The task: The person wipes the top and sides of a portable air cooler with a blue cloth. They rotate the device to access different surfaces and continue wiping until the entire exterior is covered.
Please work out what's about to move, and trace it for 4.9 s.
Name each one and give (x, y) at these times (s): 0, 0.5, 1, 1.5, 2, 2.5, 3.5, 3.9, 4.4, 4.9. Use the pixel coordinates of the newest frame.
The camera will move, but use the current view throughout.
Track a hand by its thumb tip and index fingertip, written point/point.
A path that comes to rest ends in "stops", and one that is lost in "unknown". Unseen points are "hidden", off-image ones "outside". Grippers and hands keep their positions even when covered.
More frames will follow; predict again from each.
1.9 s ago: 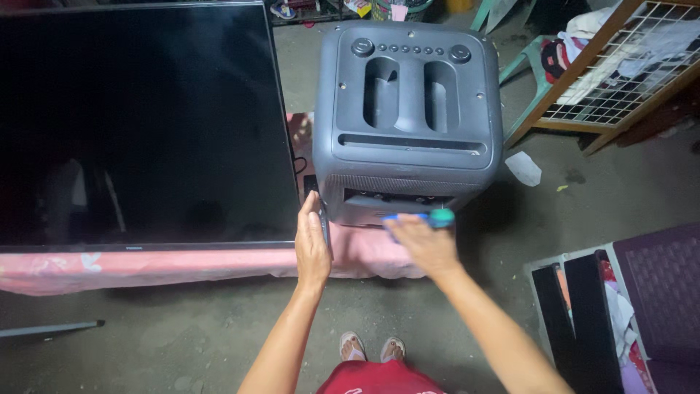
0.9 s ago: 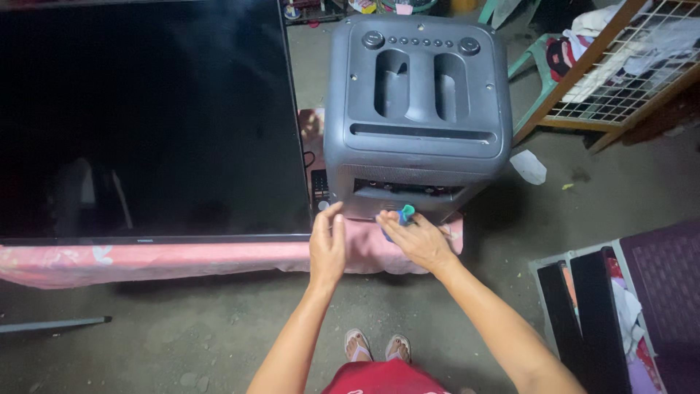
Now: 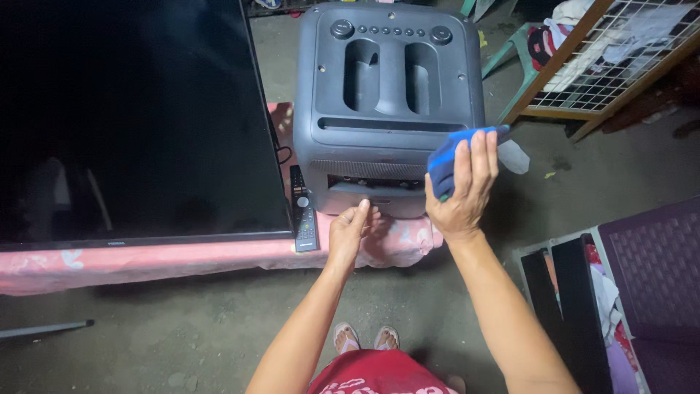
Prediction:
blue and green cloth: (454, 156) (448, 134) (419, 202) (393, 209) (409, 215) (333, 193) (303, 198) (290, 190) (285, 12) (322, 114)
left hand: (364, 204)/(374, 212) (363, 205)/(379, 212) (373, 212)/(378, 216) (361, 225)/(363, 217) (323, 241)/(328, 231) (281, 246)/(288, 238) (259, 223)/(268, 214) (243, 206)/(253, 195) (237, 177)/(247, 164) (251, 137)/(249, 120)
right hand: (431, 170)/(463, 146) (428, 150)/(455, 116) (402, 219)/(402, 199) (379, 228)/(370, 207) (397, 235)/(392, 213) (323, 217)/(326, 191) (280, 203)/(280, 179) (271, 191)/(280, 178) (262, 77)/(272, 68) (324, 154)/(308, 129)

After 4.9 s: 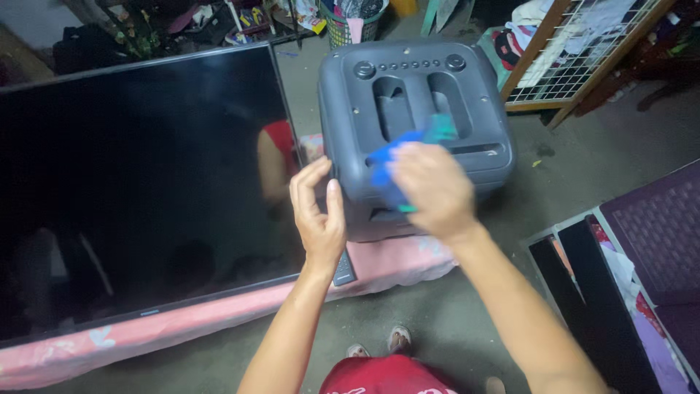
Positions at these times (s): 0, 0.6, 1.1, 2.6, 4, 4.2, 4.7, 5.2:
blue and green cloth: (402, 151) (408, 160) (474, 146) (426, 75) (400, 88) (394, 91) (424, 77) (530, 40)
left hand: (332, 183)/(329, 168) (369, 159)/(378, 146) stops
right hand: (406, 187)/(395, 167) (385, 179)/(401, 156) (437, 149)/(456, 149) (398, 112)/(396, 103) (392, 114)/(390, 98) (393, 109)/(391, 103) (393, 116)/(400, 112) (528, 64)/(542, 45)

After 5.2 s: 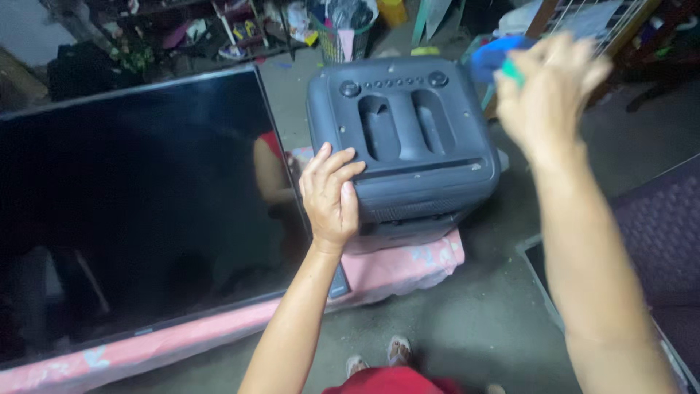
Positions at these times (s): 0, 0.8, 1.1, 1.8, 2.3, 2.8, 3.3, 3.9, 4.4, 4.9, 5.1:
blue and green cloth: (501, 59) (405, 91) (392, 91) (378, 75) (366, 104) (372, 133) (498, 46) (426, 106) (428, 96) (445, 126) (441, 133)
left hand: (349, 182)/(360, 164) (348, 179)/(358, 162) (348, 181)/(360, 165) (347, 180)/(358, 163) (349, 178)/(358, 163) (350, 179)/(360, 164) (356, 145)/(358, 139) (395, 130)/(387, 130) (393, 135)/(383, 138) (394, 135)/(389, 130) (393, 137)/(389, 131)
right hand: (501, 81)/(512, 63) (374, 125)/(384, 114) (378, 127)/(379, 107) (381, 81)/(398, 76) (353, 106)/(382, 74) (360, 142)/(363, 112) (500, 41)/(511, 32) (433, 139)/(420, 131) (437, 135)/(429, 130) (450, 128)/(442, 139) (434, 133)/(429, 140)

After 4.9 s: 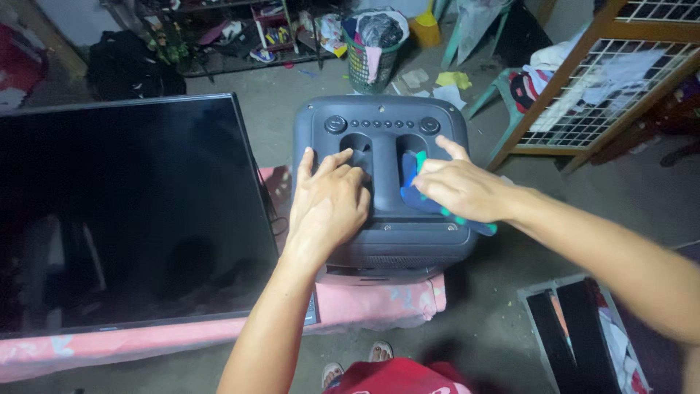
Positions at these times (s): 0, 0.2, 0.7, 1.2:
blue and green cloth: (422, 186) (420, 190) (480, 122) (417, 173)
left hand: (363, 190)/(361, 183) (362, 192)/(361, 184) (362, 186)/(362, 168) (361, 189)/(362, 183)
right hand: (424, 191)/(419, 197) (412, 190)/(409, 194) (461, 136)/(489, 115) (404, 190)/(410, 175)

